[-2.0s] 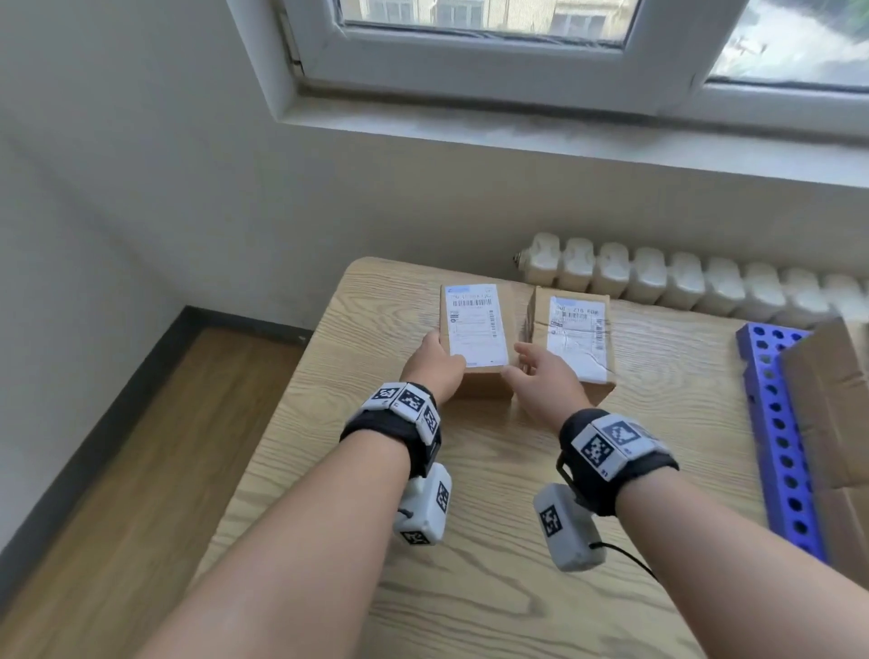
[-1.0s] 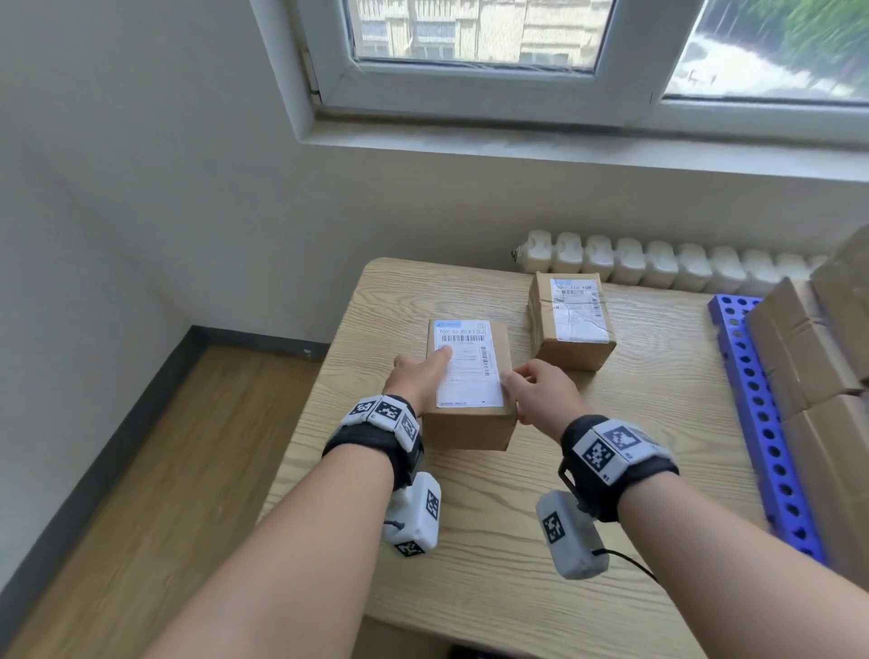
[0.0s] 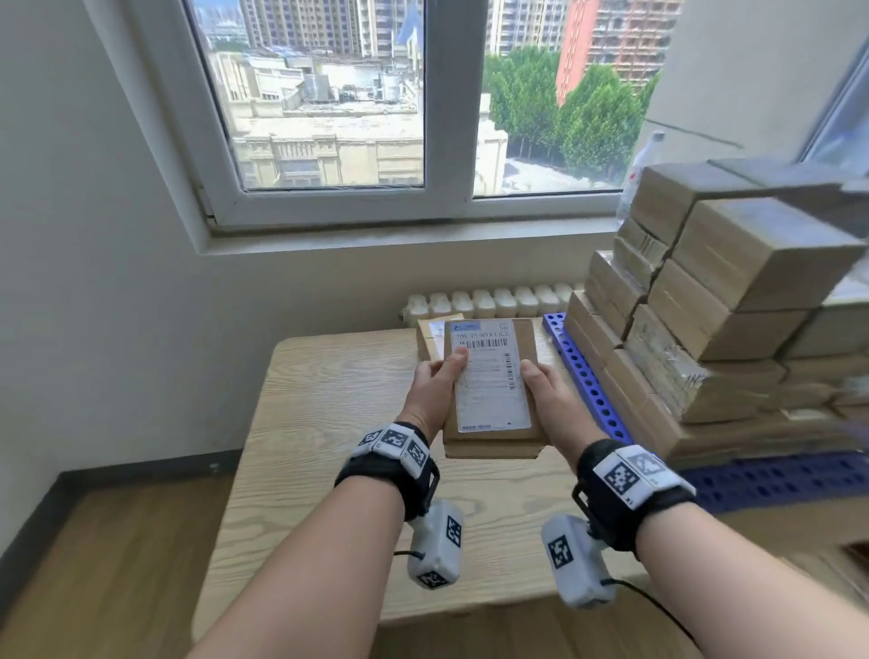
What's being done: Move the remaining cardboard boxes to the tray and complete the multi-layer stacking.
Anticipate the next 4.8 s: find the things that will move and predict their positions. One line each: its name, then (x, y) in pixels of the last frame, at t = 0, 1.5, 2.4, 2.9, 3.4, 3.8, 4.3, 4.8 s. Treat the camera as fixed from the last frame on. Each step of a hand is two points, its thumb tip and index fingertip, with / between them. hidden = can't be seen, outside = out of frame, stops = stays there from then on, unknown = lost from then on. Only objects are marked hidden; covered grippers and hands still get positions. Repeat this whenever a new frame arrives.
cardboard box with smooth white and blue label: (492, 386) outside (829, 247) (840, 242) stops
left hand: (471, 341)/(457, 364) outside (835, 221)/(800, 204) (853, 200)/(815, 193) (827, 211)/(788, 200) (726, 260)/(693, 247) (504, 316)/(488, 304) (440, 354)/(427, 345)
right hand: (523, 359)/(523, 366) outside outside/(868, 238) outside outside (824, 241)/(793, 237) (566, 301)/(548, 301) (491, 343)/(485, 334)

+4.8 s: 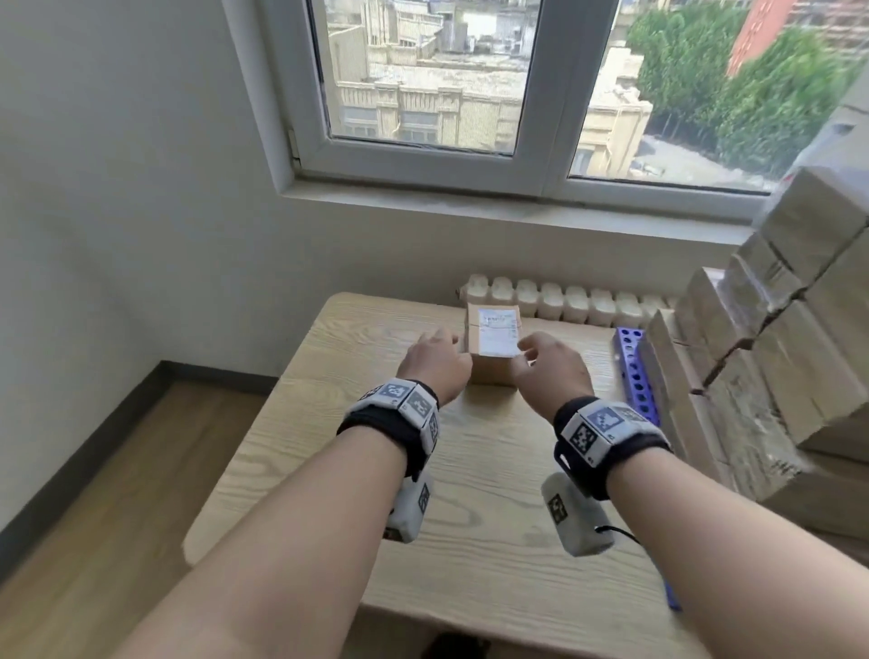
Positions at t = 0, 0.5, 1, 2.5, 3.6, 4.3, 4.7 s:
cardboard box with wrinkled taped label: (493, 342) (492, 337) (493, 358) (669, 375) outside outside outside
left hand: (461, 352)/(454, 338) (471, 330)/(465, 326) (479, 343)/(464, 339) (683, 332)/(601, 341) outside outside outside
right hand: (520, 354)/(520, 341) (517, 339)/(528, 326) (513, 356)/(509, 357) (772, 362)/(758, 371) outside outside outside

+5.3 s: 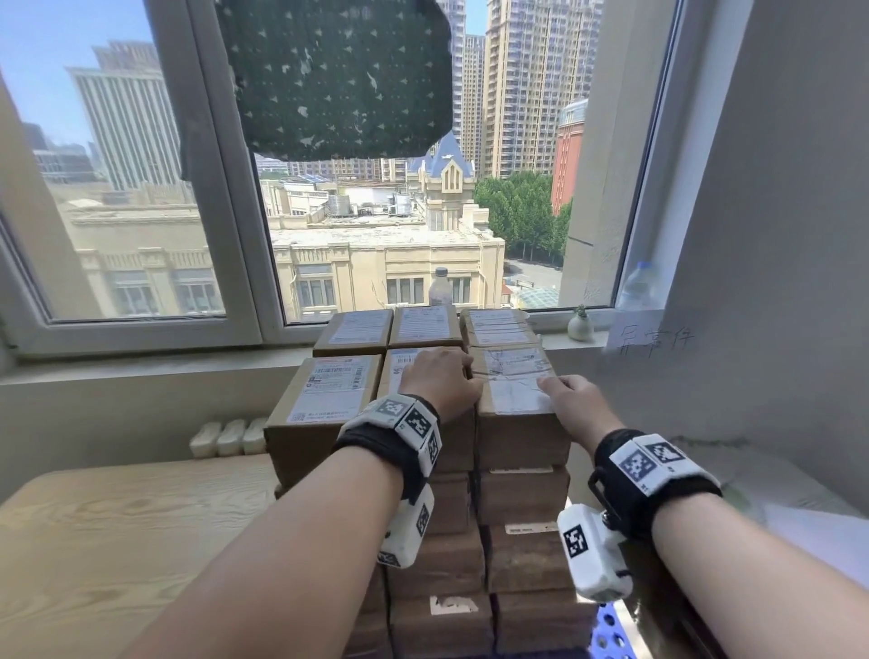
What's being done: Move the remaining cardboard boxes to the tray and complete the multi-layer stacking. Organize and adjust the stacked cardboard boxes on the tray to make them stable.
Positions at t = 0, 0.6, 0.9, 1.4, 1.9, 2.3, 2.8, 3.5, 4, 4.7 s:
left hand: (479, 378)/(472, 364) (457, 374)/(461, 361) (413, 446)/(429, 453) (351, 569)/(356, 577) (330, 576)/(332, 593) (295, 556)/(295, 555) (293, 563)/(296, 558) (286, 557)/(291, 566) (313, 550)/(311, 554) (394, 573)/(403, 580)
right hand: (539, 375)/(541, 387) (566, 381)/(565, 375) (501, 458)/(493, 475) (413, 560)/(399, 579) (397, 572)/(377, 584) (391, 573)/(372, 581) (399, 576)/(378, 582) (392, 595)/(377, 590) (432, 568)/(420, 589) (488, 549)/(476, 536)

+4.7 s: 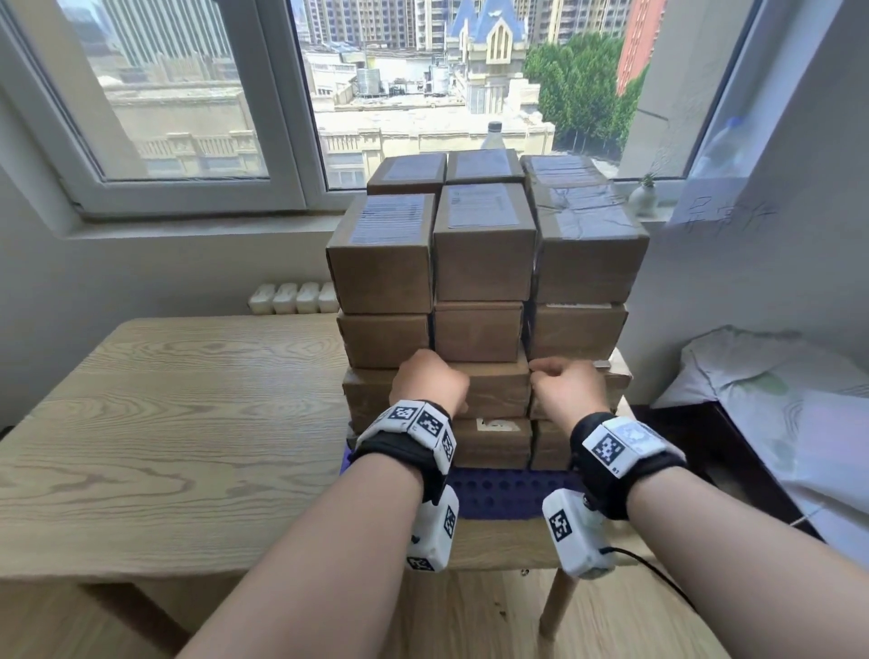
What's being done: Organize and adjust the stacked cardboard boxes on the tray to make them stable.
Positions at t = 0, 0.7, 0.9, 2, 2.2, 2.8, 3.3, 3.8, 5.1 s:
left hand: (450, 386)/(456, 394) (446, 394)/(453, 405) (454, 379)/(459, 389) (550, 387)/(545, 394) (553, 387)/(547, 393) (522, 370)/(526, 381) (351, 345)/(328, 344) (394, 334)/(364, 312) (382, 247)/(313, 247)
right hand: (537, 374)/(525, 366) (542, 379)/(530, 385) (546, 379)/(534, 388) (628, 389)/(609, 364) (636, 393)/(614, 368) (627, 362)/(631, 345) (597, 343)/(617, 317) (582, 312)/(602, 315) (627, 250)/(646, 253)

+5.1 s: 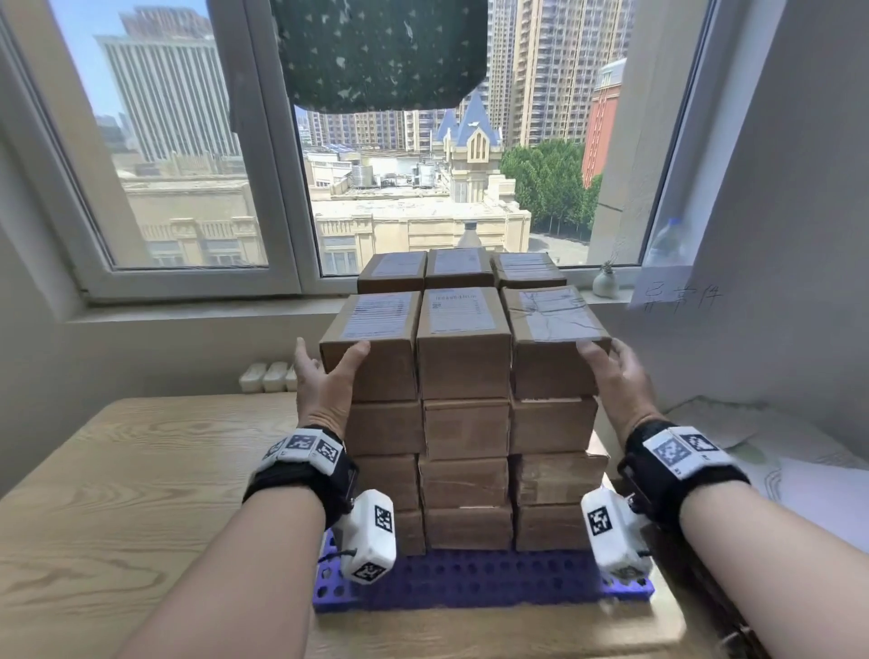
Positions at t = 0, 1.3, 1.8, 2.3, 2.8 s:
left hand: (369, 337)/(308, 335) (417, 308)/(433, 296) (413, 234)/(428, 234) (411, 210)/(412, 217) (416, 256)/(409, 265)
right hand: (576, 338)/(598, 337) (462, 409)/(446, 424) (501, 235)/(499, 250) (449, 222)/(452, 224) (446, 256)/(452, 257)

